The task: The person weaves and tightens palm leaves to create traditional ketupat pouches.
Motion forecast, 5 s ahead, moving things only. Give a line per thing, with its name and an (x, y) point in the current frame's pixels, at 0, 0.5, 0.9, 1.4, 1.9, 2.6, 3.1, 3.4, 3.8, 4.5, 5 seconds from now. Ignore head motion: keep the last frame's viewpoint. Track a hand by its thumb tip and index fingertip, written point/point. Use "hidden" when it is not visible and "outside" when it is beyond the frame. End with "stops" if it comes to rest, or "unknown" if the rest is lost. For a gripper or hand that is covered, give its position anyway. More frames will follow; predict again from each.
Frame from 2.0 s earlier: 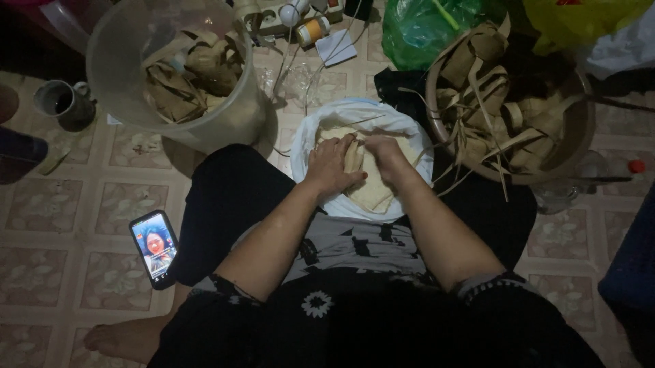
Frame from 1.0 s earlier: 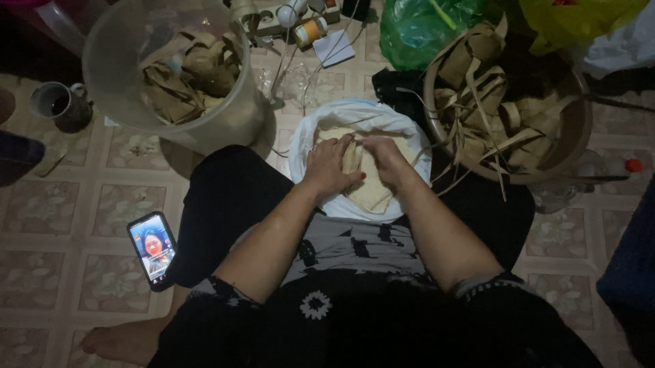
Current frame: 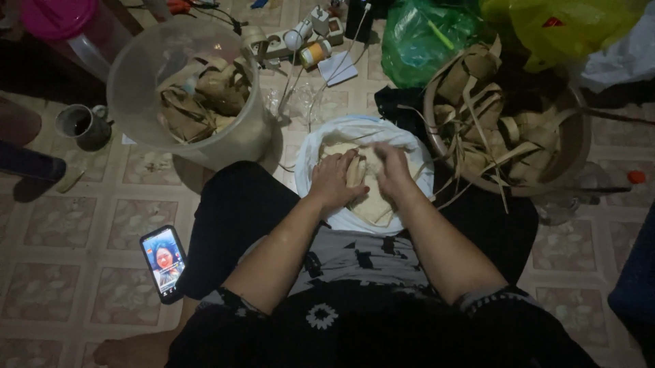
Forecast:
right hand: (375, 142)/(372, 138) (372, 140)/(366, 142) (362, 153)/(358, 151) (388, 141)/(376, 132) (363, 162)/(360, 163) (372, 148)/(370, 149) (394, 142)/(384, 132) (385, 138)/(376, 138) (360, 153)/(359, 149) (372, 146)/(374, 144) (397, 137)/(388, 132)

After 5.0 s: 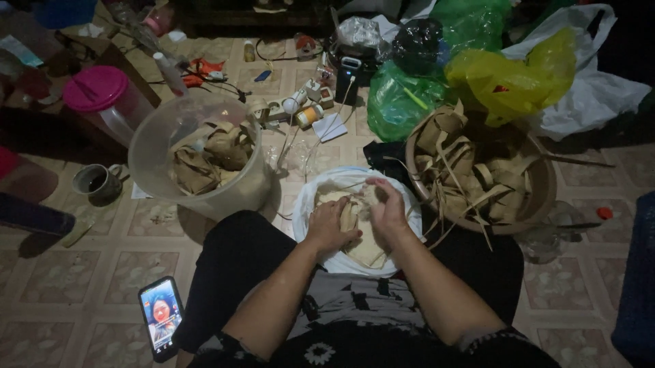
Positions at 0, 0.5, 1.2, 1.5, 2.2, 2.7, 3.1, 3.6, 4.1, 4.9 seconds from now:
right hand: (382, 182)/(373, 178) (358, 199)/(355, 195) (373, 182)/(361, 177) (351, 194)/(351, 191) (371, 184)/(361, 180) (350, 197)/(353, 190) (362, 190)/(356, 184) (348, 195)/(348, 193) (361, 190)/(355, 185) (357, 196)/(352, 190)

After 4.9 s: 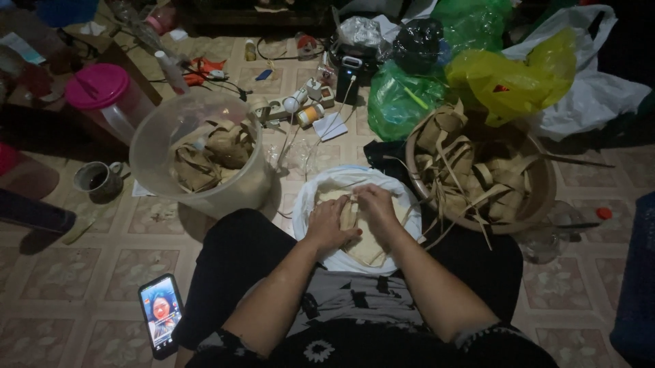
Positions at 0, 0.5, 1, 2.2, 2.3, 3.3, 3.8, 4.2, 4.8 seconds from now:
woven palm leaf ketupat pouch: (348, 216) (346, 215) (348, 218) (345, 202) (345, 201) (355, 201) (351, 203) (350, 203) (345, 207)
left hand: (366, 230)/(348, 198) (360, 228)/(345, 196) (364, 234)/(345, 200) (359, 220)/(334, 190) (360, 217)/(332, 187) (380, 228)/(352, 175) (374, 229)/(350, 177) (373, 228)/(352, 177) (361, 219)/(320, 182)
right hand: (357, 195)/(352, 189) (351, 198)/(345, 195) (343, 205)/(343, 197) (362, 189)/(364, 176) (359, 189)/(362, 177) (369, 193)/(361, 192) (366, 193)/(360, 194) (366, 196)/(360, 197) (359, 193)/(358, 183)

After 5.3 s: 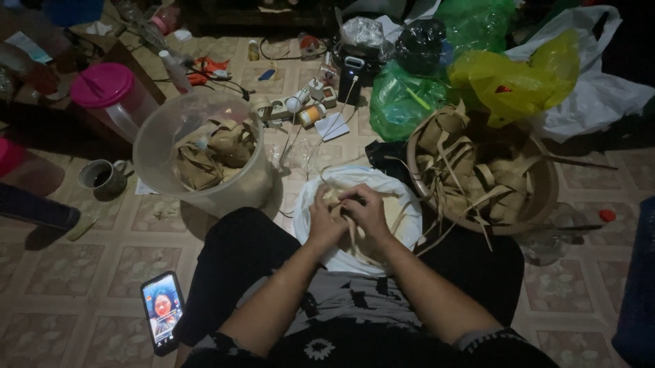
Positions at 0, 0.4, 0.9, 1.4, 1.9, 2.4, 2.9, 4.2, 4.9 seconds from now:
left hand: (345, 217)/(326, 185) (350, 211)/(326, 180) (344, 201)/(332, 179) (360, 209)/(334, 179) (360, 223)/(341, 188) (358, 219)/(340, 189) (359, 223)/(341, 190) stops
right hand: (340, 205)/(338, 199) (334, 195)/(338, 189) (342, 193)/(338, 185) (344, 191)/(340, 186) (346, 191)/(343, 190) (346, 195)/(341, 189) (346, 194)/(343, 192) stops

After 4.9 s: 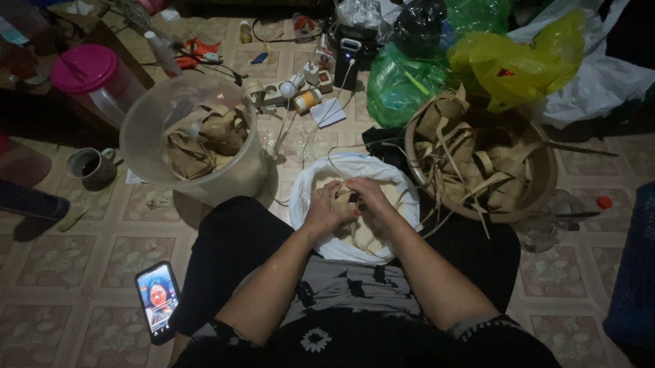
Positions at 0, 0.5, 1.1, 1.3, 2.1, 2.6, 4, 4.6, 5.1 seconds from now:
left hand: (362, 216)/(340, 183) (360, 210)/(340, 183) (362, 211)/(341, 183) (362, 213)/(341, 183) (360, 216)/(343, 184) (361, 216)/(343, 184) (360, 207)/(341, 181) (356, 204)/(341, 178) (353, 202)/(352, 176)
right hand: (343, 179)/(342, 181) (346, 179)/(344, 182) (343, 178)/(343, 180) (344, 178)/(344, 181) (351, 178)/(346, 183) (346, 182)/(343, 185) (354, 191)/(348, 183) (348, 189)/(346, 177) (348, 185)/(350, 176)

